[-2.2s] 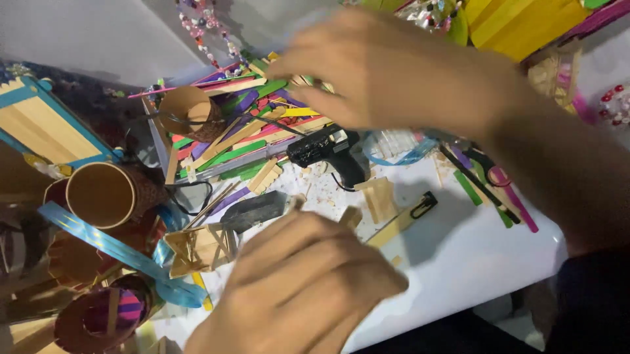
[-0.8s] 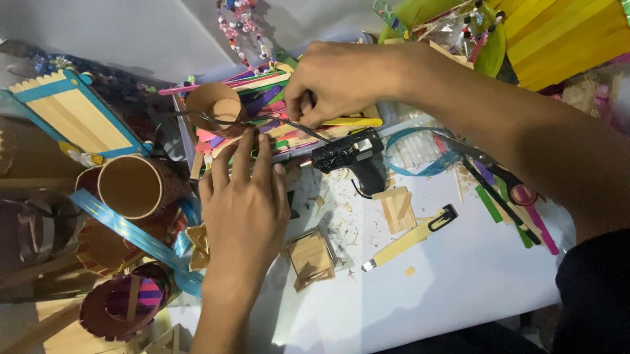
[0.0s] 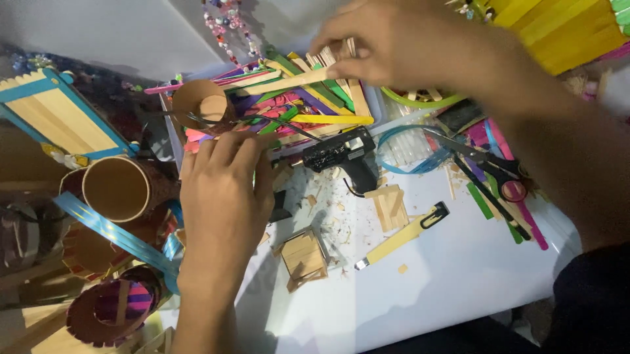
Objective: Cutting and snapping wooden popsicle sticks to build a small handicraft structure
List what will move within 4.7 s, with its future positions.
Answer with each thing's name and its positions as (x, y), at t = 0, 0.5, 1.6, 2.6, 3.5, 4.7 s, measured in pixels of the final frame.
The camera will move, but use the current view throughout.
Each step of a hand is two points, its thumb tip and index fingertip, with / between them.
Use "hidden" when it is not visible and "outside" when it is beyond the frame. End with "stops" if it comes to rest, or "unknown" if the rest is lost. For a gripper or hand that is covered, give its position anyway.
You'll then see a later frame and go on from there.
plain wooden popsicle stick: hidden hidden (339, 146) (397, 192) (417, 187) (408, 185)
yellow popsicle stick: (333, 119) (318, 113) (339, 95) stops
left hand: (262, 152)/(268, 146) (252, 163)/(254, 144) (304, 176)/(311, 171) (376, 234)/(380, 203) (394, 243)/(394, 186) (376, 204)/(382, 212)
right hand: (334, 71)/(327, 53) (320, 122)/(321, 125) (364, 127)/(363, 109) (428, 169)/(434, 144) (435, 176)/(435, 157) (459, 172)/(458, 147)

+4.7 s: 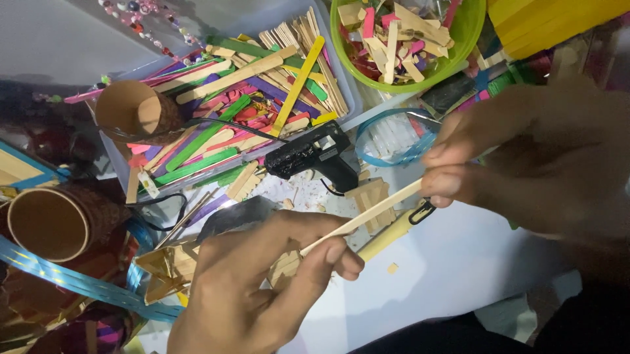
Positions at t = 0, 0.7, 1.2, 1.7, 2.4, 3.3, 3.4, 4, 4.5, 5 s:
plain wooden popsicle stick: (379, 209) (363, 213) (364, 230) (362, 213) (361, 206) (367, 199) (362, 201) (404, 139) (417, 127) (458, 108)
left hand: (336, 248)/(348, 250) (350, 227)/(356, 220) (352, 245)/(364, 240) (358, 237)/(356, 222) (347, 219)/(345, 223) (353, 235)/(337, 209) (350, 215)/(337, 209) (238, 169)/(249, 148) (177, 139)/(173, 140) (121, 140)/(123, 129)
right hand: (443, 182)/(440, 153) (383, 225)/(369, 204) (374, 245)/(380, 208) (373, 229)/(382, 201) (363, 220)/(379, 199) (376, 207)/(371, 193) (370, 210)/(373, 191) (423, 140)/(421, 131) (443, 134)/(427, 136) (480, 121)/(471, 133)

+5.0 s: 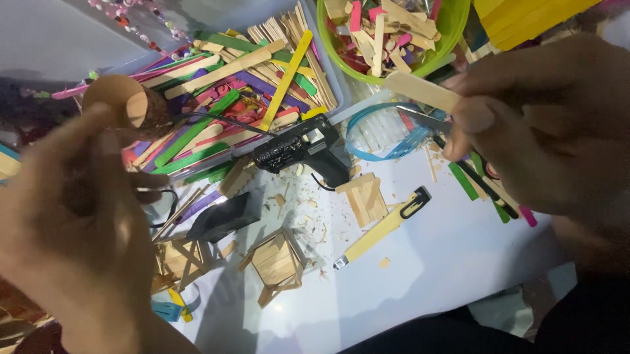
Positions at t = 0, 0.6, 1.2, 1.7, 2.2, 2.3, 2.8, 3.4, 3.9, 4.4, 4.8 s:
plain wooden popsicle stick: (438, 96) (425, 123) (363, 210) (288, 140) (350, 179) (350, 191) (320, 159) (330, 164) (336, 164) (337, 164) (343, 171)
black-handled scissors: (438, 126) (438, 126) (438, 126) (468, 138) (545, 198) (487, 199) (372, 191) (370, 181) (370, 176) (376, 181) (381, 189)
left hand: (102, 132)/(104, 121) (71, 140)/(65, 150) (337, 218)/(367, 190) (289, 166)/(343, 140) (335, 200)/(361, 175) (331, 210)/(358, 180) (304, 187)/(311, 190) (318, 188)/(327, 177) (322, 186)/(331, 174) (323, 186)/(335, 172) (325, 193)/(336, 180)
right hand: (458, 108)/(452, 122) (454, 134)/(444, 99) (380, 222)/(379, 197) (504, 170)/(487, 134) (550, 247)/(550, 169) (490, 278)/(473, 173) (400, 282)/(364, 155) (394, 270)/(363, 151) (393, 269)/(363, 153) (400, 273)/(368, 155) (400, 278)/(372, 154)

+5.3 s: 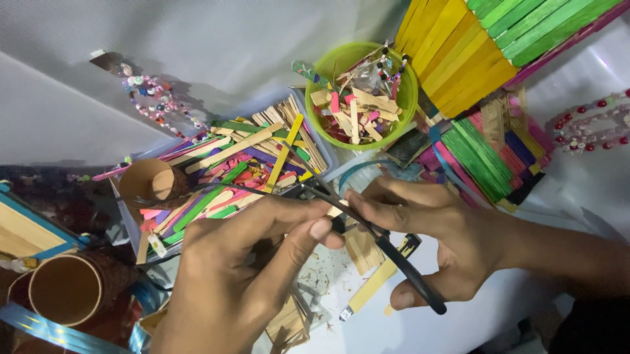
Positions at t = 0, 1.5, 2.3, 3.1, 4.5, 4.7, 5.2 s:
plain wooden popsicle stick: (335, 211) (333, 211) (335, 212) (337, 215) (346, 257) (349, 257) (402, 309)
black-handled scissors: (366, 225) (361, 222) (360, 221) (387, 144) (417, 192) (421, 199) (419, 193)
left hand: (324, 230)/(331, 219) (323, 230)/(329, 212) (324, 231)/(333, 217) (327, 234)/(341, 203) (332, 274)/(360, 227) (340, 275)/(366, 233) (389, 268)/(370, 248)
right hand: (395, 304)/(353, 200) (389, 299)/(351, 201) (386, 301)/(351, 197) (378, 197)/(381, 110) (450, 216)/(441, 203) (434, 224)/(425, 203) (398, 286)/(400, 294)

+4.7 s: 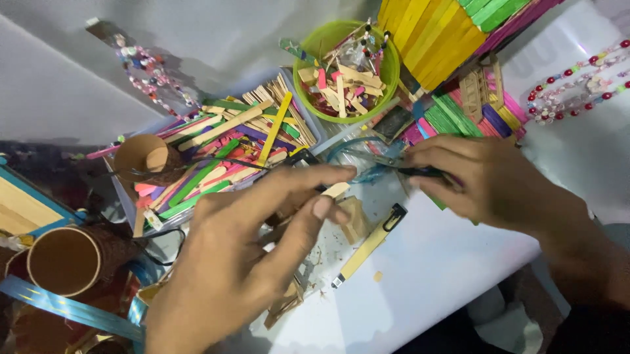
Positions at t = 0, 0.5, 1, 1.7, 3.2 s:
plain wooden popsicle stick: (334, 192) (385, 247) (456, 167) (405, 203) (383, 235)
dark sandpaper piece: hidden (240, 244) (240, 244) (278, 237) (350, 236)
left hand: (326, 206)/(349, 172) (371, 206)/(354, 194) (124, 266)/(100, 265) (264, 254)/(263, 261) (393, 294)/(367, 245)
right hand: (417, 188)/(408, 169) (382, 232)/(383, 236) (423, 187)/(408, 194) (407, 228)/(402, 226) (360, 228)/(369, 229)

